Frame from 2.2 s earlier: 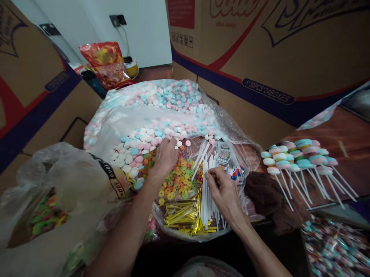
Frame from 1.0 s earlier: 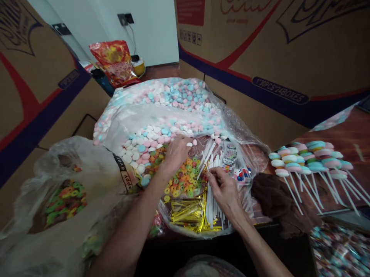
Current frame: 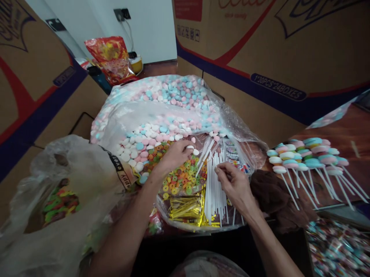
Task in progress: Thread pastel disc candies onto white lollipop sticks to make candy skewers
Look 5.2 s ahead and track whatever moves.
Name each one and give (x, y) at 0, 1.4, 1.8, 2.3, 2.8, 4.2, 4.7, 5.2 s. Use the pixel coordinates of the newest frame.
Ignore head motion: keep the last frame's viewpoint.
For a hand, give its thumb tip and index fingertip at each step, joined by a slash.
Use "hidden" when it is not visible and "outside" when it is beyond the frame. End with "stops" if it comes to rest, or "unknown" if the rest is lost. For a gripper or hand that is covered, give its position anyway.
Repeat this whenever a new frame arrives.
white lollipop stick: (219, 165) (198, 163) (197, 163) (198, 164) (201, 159) (198, 171) stops
white disc candy: (190, 147) (189, 148) (190, 148) (192, 151) (199, 154) (198, 170) stops
left hand: (193, 149)/(195, 151) (193, 149)/(194, 145) (192, 148)/(193, 143) (192, 150)/(194, 145) (194, 158)/(198, 151) (190, 158)/(191, 154) stops
right hand: (217, 169)/(216, 172) (201, 171)/(198, 173) (200, 170)/(197, 173) (199, 166)/(200, 175) (202, 159)/(204, 168) (202, 179)/(198, 179) (201, 178)/(197, 179) (200, 177)/(199, 184)

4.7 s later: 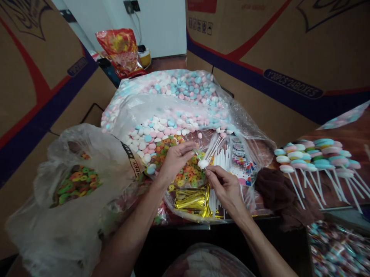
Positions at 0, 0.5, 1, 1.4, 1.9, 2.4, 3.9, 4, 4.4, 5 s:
white lollipop stick: (204, 165) (203, 166) (201, 164) (203, 163) (210, 157) (207, 158) (201, 161) stops
white disc candy: (203, 164) (202, 163) (200, 162) (202, 161) (210, 154) (206, 156) (200, 158) stops
green ring candy: (196, 152) (195, 153) (194, 152) (200, 156) (208, 150) (204, 151) (198, 154) stops
white disc candy: hidden hidden hidden hidden hidden hidden (189, 142) (189, 142) (191, 142) (195, 148)
left hand: (198, 151)/(198, 144) (195, 152)/(197, 146) (195, 150)/(194, 145) (202, 155)/(196, 150) (182, 132)/(184, 131) (185, 131)/(191, 129) (192, 144)/(191, 137) (193, 144)/(192, 138) (192, 146)/(192, 138) (193, 149)/(198, 145)
right hand: (207, 172)/(203, 173) (206, 171)/(205, 177) (205, 172)/(200, 170) (205, 169)/(203, 175) (211, 159)/(211, 168) (209, 161)/(208, 170) (203, 165)/(200, 168) (203, 165)/(200, 167) (203, 165)/(200, 168) (204, 164)/(204, 172)

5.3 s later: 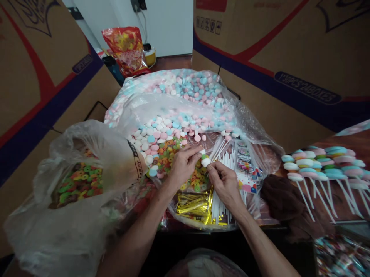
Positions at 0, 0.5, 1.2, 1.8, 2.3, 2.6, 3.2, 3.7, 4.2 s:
white lollipop stick: (208, 165) (215, 161) (216, 162) (207, 165) (210, 164) (205, 165) (206, 162) (212, 163) (221, 160)
white disc candy: (206, 162) (215, 159) (214, 159) (207, 162) (210, 160) (204, 163) (205, 159) (211, 161) (220, 157)
green ring candy: (205, 157) (213, 155) (213, 155) (205, 157) (207, 156) (201, 158) (202, 155) (209, 158) (219, 152)
white disc candy: (202, 152) (212, 151) (212, 151) (202, 154) (206, 152) (199, 154) (199, 152) (208, 156) (218, 148)
orange ring candy: hidden hidden hidden (199, 146) (202, 146) (196, 149) (196, 147) (205, 152) (216, 144)
left hand: (200, 154)/(206, 148) (200, 147)/(208, 143) (200, 149)/(204, 150) (201, 142)/(198, 142) (203, 146)/(201, 145) (199, 141)/(197, 134) (200, 140)/(196, 138) (209, 145)/(207, 146) (196, 137)/(201, 137)
right hand: (209, 167)/(209, 175) (216, 162)/(215, 172) (216, 164)/(214, 171) (209, 167)/(208, 174) (212, 165)/(210, 173) (207, 168)/(205, 173) (208, 168)/(205, 170) (212, 166)/(212, 173) (221, 162)/(218, 168)

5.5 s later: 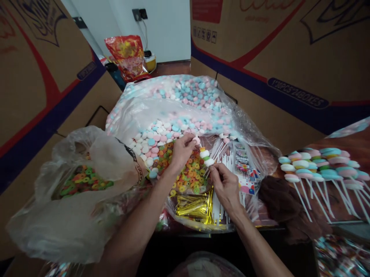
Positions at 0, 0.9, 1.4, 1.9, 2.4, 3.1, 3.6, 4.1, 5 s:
white lollipop stick: (210, 165) (209, 166) (212, 164) (220, 165) (256, 170) (323, 181) stops
white disc candy: (209, 162) (208, 164) (211, 162) (218, 161) (254, 166) (320, 174) stops
green ring candy: (207, 158) (206, 160) (208, 158) (214, 158) hidden hidden hidden hidden hidden
white disc candy: (205, 154) (204, 156) (207, 155) (214, 155) (252, 158) (318, 163) stops
orange ring candy: (203, 150) (203, 151) (205, 151) (211, 151) hidden hidden hidden hidden hidden
pink disc candy: (197, 140) (201, 145) (204, 147) (212, 148) (249, 150) (314, 153) stops
white lollipop stick: hidden hidden hidden hidden hidden hidden (220, 153) (218, 154) (210, 161)
pale pink disc candy: hidden hidden hidden hidden hidden hidden hidden (196, 140) (200, 148)
left hand: (197, 140)/(198, 136) (200, 145)/(204, 142) (202, 148)/(207, 144) (207, 144)/(207, 139) (187, 143)/(190, 143) (201, 149)/(203, 153) (195, 134)/(198, 132) (196, 142)/(199, 138) (199, 150)/(202, 147)
right hand: (211, 168)/(209, 173) (210, 167)/(210, 176) (212, 166)/(212, 174) (223, 167)/(219, 174) unknown

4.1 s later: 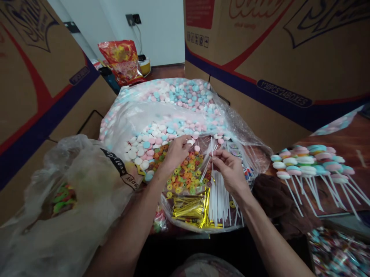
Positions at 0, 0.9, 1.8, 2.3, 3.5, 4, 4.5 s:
white lollipop stick: (212, 155) (205, 162) (201, 163) (203, 162) (213, 158) stops
pale pink disc candy: (191, 142) (195, 150) (194, 150) (199, 150) (212, 155) stops
left hand: (191, 144)/(194, 140) (194, 152)/(197, 148) (195, 153)/(196, 146) (197, 152)/(202, 148) stops
right hand: (211, 156)/(213, 155) (205, 163)/(206, 167) (202, 164)/(201, 168) (203, 162)/(203, 170) (213, 159)/(213, 166) (212, 160)/(212, 167) (212, 160)/(209, 158)

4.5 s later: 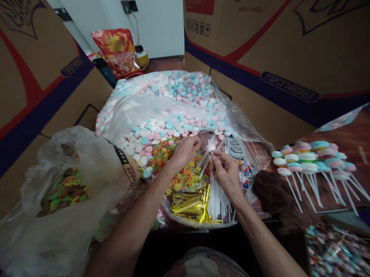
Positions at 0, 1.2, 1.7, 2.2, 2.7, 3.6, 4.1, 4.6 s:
white lollipop stick: (212, 153) (211, 158) (211, 155) (209, 155) (209, 156) (203, 158) stops
pale pink disc candy: (211, 148) (210, 156) (209, 152) (208, 153) (207, 153) (202, 154) stops
orange ring candy: (200, 146) (206, 153) (207, 148) (205, 149) (205, 148) (199, 150) stops
left hand: (197, 146)/(201, 145) (210, 150)/(199, 147) (187, 140)/(190, 141) (191, 137)/(193, 135) (189, 140)/(193, 136) (197, 143)/(198, 138) (194, 138)/(194, 136) (197, 143)/(199, 138)
right hand: (212, 156)/(209, 154) (209, 159)/(210, 168) (209, 157)/(209, 164) (208, 157)/(208, 165) (208, 159)/(207, 164) (204, 161)/(201, 164) (203, 162)/(200, 164) (204, 161)/(204, 168)

